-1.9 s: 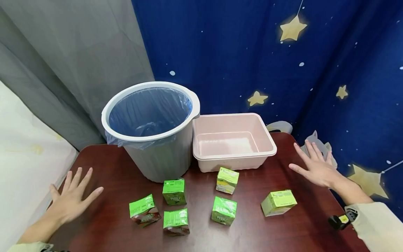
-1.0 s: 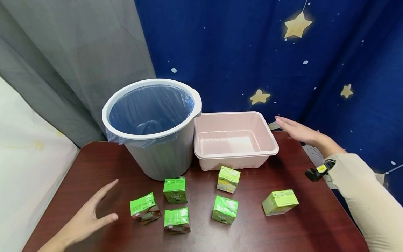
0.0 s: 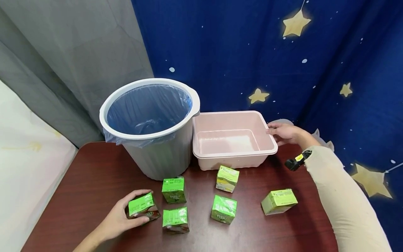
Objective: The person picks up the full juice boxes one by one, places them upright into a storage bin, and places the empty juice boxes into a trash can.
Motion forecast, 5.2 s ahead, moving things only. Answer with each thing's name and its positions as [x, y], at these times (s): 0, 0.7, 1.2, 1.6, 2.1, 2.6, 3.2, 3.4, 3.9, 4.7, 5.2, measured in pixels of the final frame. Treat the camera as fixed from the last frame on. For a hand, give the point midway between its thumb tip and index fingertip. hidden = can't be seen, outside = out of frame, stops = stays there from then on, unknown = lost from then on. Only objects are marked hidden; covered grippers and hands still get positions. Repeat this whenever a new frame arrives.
green and red juice box: [144, 209] [140, 206] [129, 189] [159, 172] [210, 147] [232, 121] [237, 108] [234, 112] [226, 127] [230, 132] [230, 133]
left hand: [145, 204] [142, 200] [132, 182] [165, 166] [213, 137] [235, 110] [238, 100] [234, 107] [225, 123] [227, 128] [236, 118]

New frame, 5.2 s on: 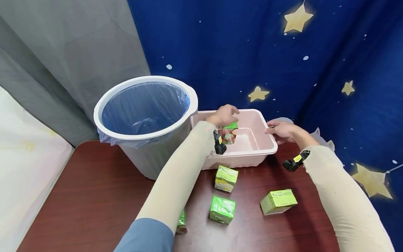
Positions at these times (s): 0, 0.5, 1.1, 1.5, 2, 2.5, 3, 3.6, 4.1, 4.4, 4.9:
green and red juice box: [182, 223] [182, 223] [182, 223] [182, 223] [182, 223] [182, 223] [174, 224] [170, 222] [161, 210] [165, 191] [205, 162]
left hand: [235, 117] [255, 132] [231, 161] [197, 188] [158, 211] [172, 223] [181, 220] [180, 216] [178, 201] [187, 179] [218, 148]

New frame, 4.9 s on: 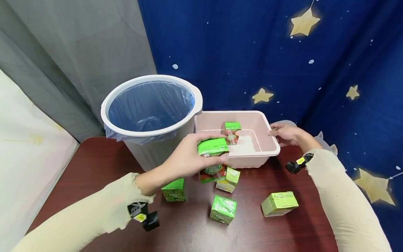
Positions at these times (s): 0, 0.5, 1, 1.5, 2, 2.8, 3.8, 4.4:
green and red juice box: [213, 160] [233, 138] [235, 122] [227, 115] [220, 120] [219, 127] [217, 134] [215, 134]
left hand: [222, 148] [240, 125] [240, 113] [230, 108] [221, 112] [218, 120] [216, 128] [226, 121]

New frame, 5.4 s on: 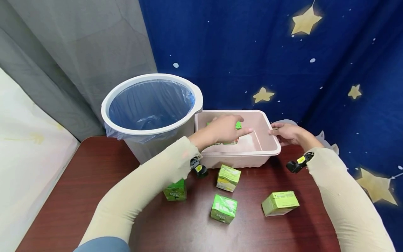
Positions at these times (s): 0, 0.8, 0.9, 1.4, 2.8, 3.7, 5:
green sugar cane juice box: [176, 190] [176, 190] [176, 190] [176, 190] [177, 188] [187, 179] [231, 142]
left hand: [245, 124] [219, 153] [212, 156] [188, 176] [183, 185] [195, 170] [239, 134]

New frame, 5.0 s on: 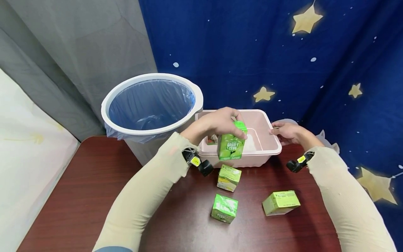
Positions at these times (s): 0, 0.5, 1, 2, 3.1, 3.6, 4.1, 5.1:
green sugar cane juice box: [232, 141] [235, 131] [231, 132] [224, 140] [226, 142] stops
left hand: [240, 134] [241, 123] [236, 125] [228, 134] [229, 140] [245, 125] [253, 129] [206, 172]

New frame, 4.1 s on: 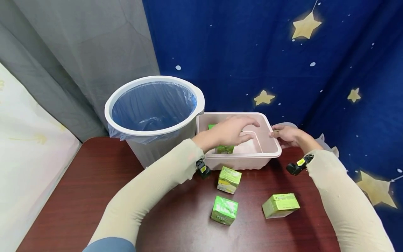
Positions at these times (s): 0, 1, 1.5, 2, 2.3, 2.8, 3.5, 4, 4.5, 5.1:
left hand: [254, 131] [207, 173] [159, 175] [106, 151] [81, 117] [104, 107] [107, 111] stops
right hand: [265, 134] [265, 134] [265, 134] [264, 133] [265, 133] [266, 133] [267, 133] [274, 151] [284, 193] [272, 201]

